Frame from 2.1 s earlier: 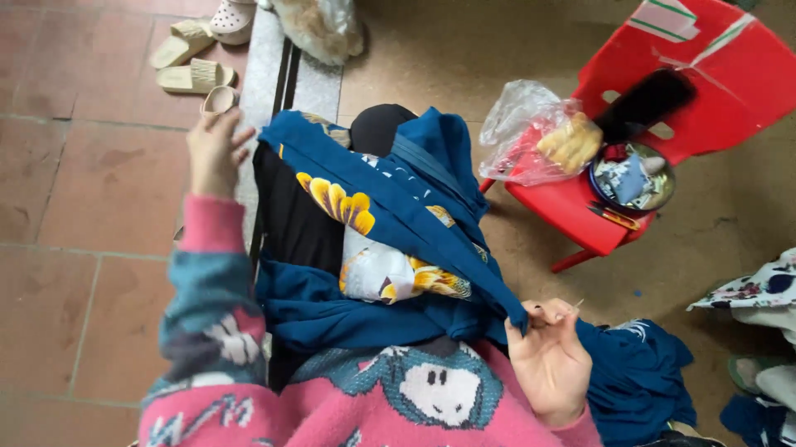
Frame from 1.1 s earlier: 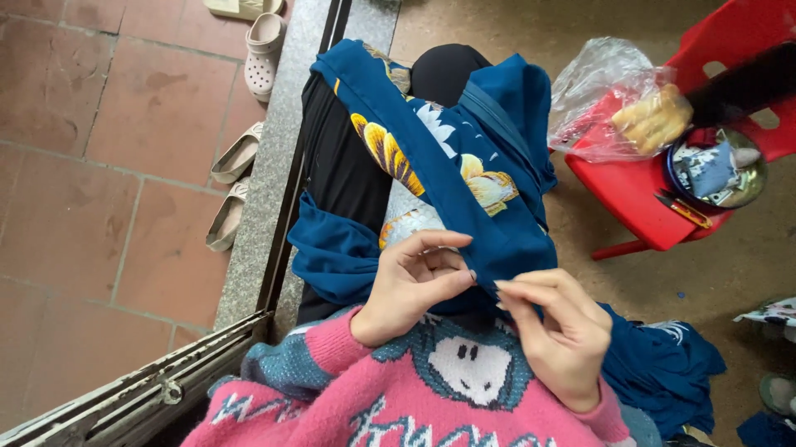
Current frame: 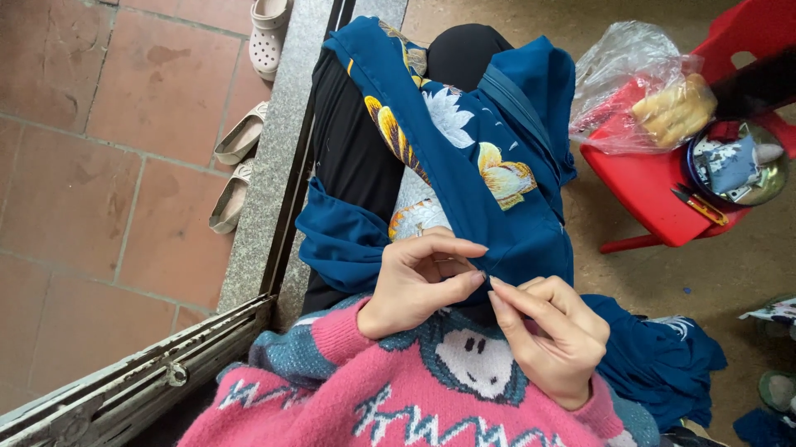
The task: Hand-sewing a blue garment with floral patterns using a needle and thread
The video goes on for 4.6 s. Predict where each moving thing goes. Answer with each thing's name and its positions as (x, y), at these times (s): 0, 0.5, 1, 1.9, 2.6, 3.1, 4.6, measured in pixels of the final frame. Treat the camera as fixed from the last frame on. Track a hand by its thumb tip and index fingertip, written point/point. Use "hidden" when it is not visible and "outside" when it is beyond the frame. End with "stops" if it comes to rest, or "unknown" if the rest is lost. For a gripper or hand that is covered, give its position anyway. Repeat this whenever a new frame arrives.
sewing needle with thread: (489, 277) (484, 283) (484, 284) (480, 276) (477, 280) (476, 283) (466, 267)
left hand: (477, 280)/(480, 252) (474, 287)/(479, 245) (475, 288)/(479, 246) (469, 278)/(474, 243) (467, 284)/(475, 241) (470, 288)/(477, 242) (457, 271)/(460, 231)
right hand: (495, 297)/(500, 281) (491, 300)/(495, 287) (490, 295)/(494, 288) (492, 293)/(489, 284) (488, 292)/(487, 283) (486, 287)/(486, 285) (482, 278)/(476, 271)

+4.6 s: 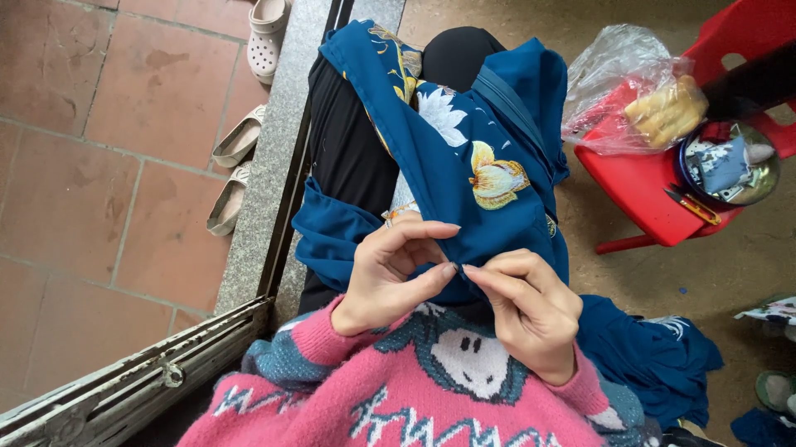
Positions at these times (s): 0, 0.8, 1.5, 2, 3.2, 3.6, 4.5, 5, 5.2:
sewing needle with thread: (460, 267) (453, 260) (452, 256) (453, 263) (440, 247) (439, 248) (439, 254) (439, 252) (445, 234)
left hand: (451, 271)/(454, 231) (450, 269)/(444, 226) (441, 260)/(440, 231) (443, 266)/(443, 228) (436, 250)/(433, 219) (434, 246)/(429, 212) (433, 253)/(428, 214) (436, 250)/(432, 208) (447, 240)/(442, 200)
right hand: (476, 278)/(470, 271) (470, 272)/(461, 265) (467, 272)/(460, 263) (470, 272)/(462, 268) (473, 249)/(448, 247) (469, 250)/(445, 250) (456, 250)/(450, 254) (461, 239)/(444, 248) (463, 221)/(450, 225)

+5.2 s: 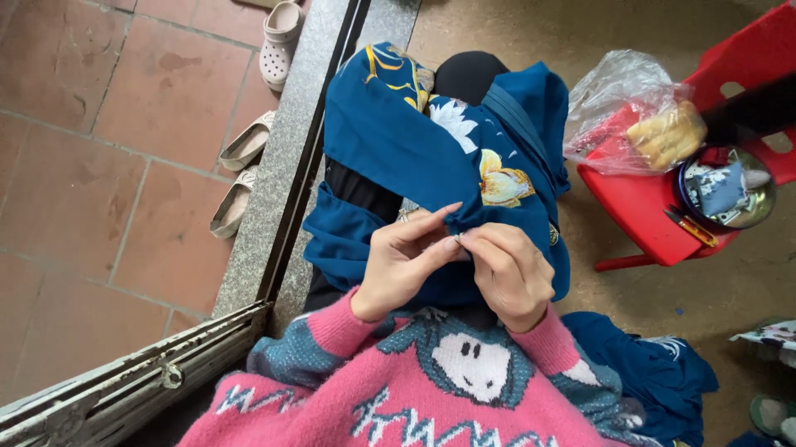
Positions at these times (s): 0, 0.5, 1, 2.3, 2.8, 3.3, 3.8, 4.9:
blue floral garment: (448, 176) (449, 178) (465, 178) (450, 181) (452, 189) (449, 195) (451, 188) (471, 188)
left hand: (456, 244)/(454, 206) (456, 244)/(467, 223) (447, 252)/(451, 232) (451, 275)/(454, 274) (433, 258)/(435, 269) (436, 260)/(434, 270) (425, 247)/(429, 248) (432, 231)/(455, 237)
right hand: (475, 225)/(463, 229) (472, 224)/(474, 220) (537, 207)/(554, 210) (580, 211)/(580, 210) outside outside outside (514, 302)/(525, 312)

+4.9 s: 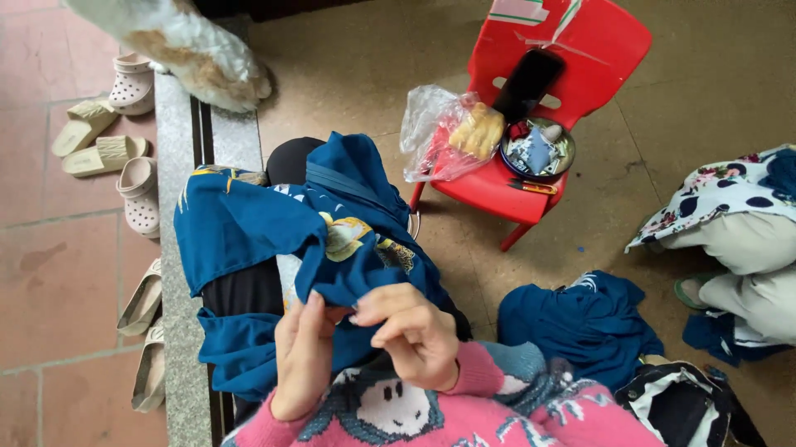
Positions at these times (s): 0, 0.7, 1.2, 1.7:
blue floral garment: (317, 255) (340, 264) (341, 260) (332, 259)
left hand: (315, 300)/(339, 296) (61, 161)/(94, 167) (166, 191)/(147, 182) (335, 290)/(349, 265)
right hand: (373, 333)/(382, 338) (531, 332)/(542, 338) (498, 332)/(497, 331) (493, 337)/(494, 332)

